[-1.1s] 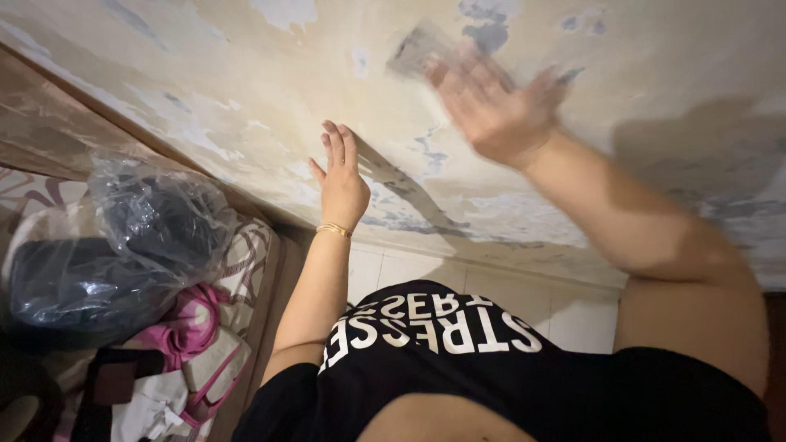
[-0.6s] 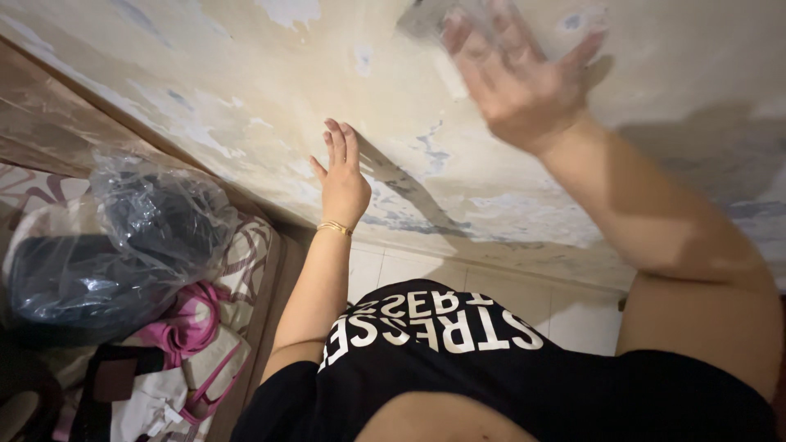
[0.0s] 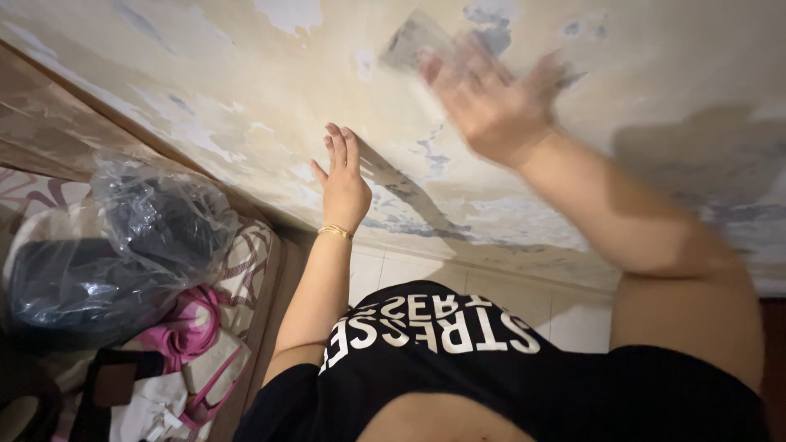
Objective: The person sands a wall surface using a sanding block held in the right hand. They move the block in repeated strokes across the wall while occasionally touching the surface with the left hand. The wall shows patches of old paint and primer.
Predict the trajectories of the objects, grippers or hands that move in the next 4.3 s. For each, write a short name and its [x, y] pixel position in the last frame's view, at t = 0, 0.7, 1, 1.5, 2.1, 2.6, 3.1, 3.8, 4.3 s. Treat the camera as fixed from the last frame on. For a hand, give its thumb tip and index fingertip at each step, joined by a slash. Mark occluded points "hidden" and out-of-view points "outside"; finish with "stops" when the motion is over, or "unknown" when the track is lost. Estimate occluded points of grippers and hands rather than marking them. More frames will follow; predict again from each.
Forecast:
folded maroon sandpaper with grey backing: [432, 58] [417, 130] [453, 32] [450, 37] [457, 40] [463, 36] [456, 42] [428, 86] [429, 90]
right hand: [448, 98]/[433, 58] [435, 147]/[412, 122] [485, 74]/[460, 40] [483, 74]/[459, 40] [480, 74]/[464, 34] [467, 102]/[447, 65] [481, 83]/[461, 49] [431, 123]/[436, 56] [510, 109]/[450, 86]

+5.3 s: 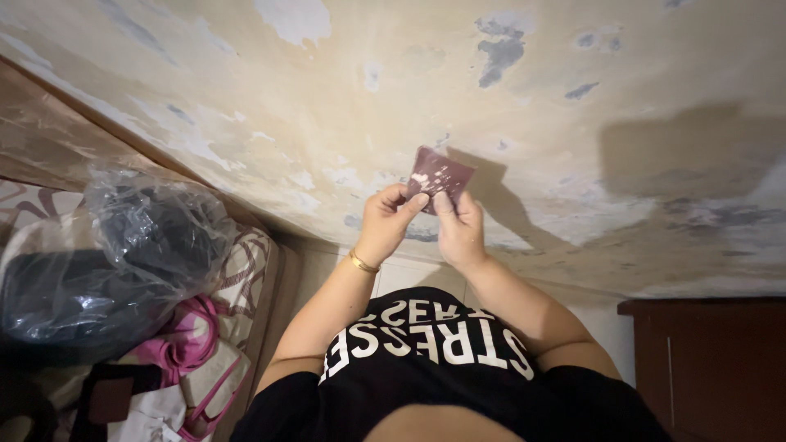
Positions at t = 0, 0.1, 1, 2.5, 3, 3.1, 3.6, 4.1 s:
folded maroon sandpaper with grey backing: [440, 179] [457, 174] [510, 75] [499, 74] [515, 61] [475, 111] [470, 115] [476, 94]
left hand: [420, 197]/[422, 189] [416, 194]/[418, 185] [378, 185]/[377, 169] [379, 199]/[374, 175] stops
right hand: [439, 196]/[432, 183] [459, 189]/[454, 170] [498, 104]/[492, 78] [488, 104]/[471, 79] [500, 98]/[490, 72] [475, 126]/[462, 101] [467, 129]/[452, 106] [481, 116]/[463, 91]

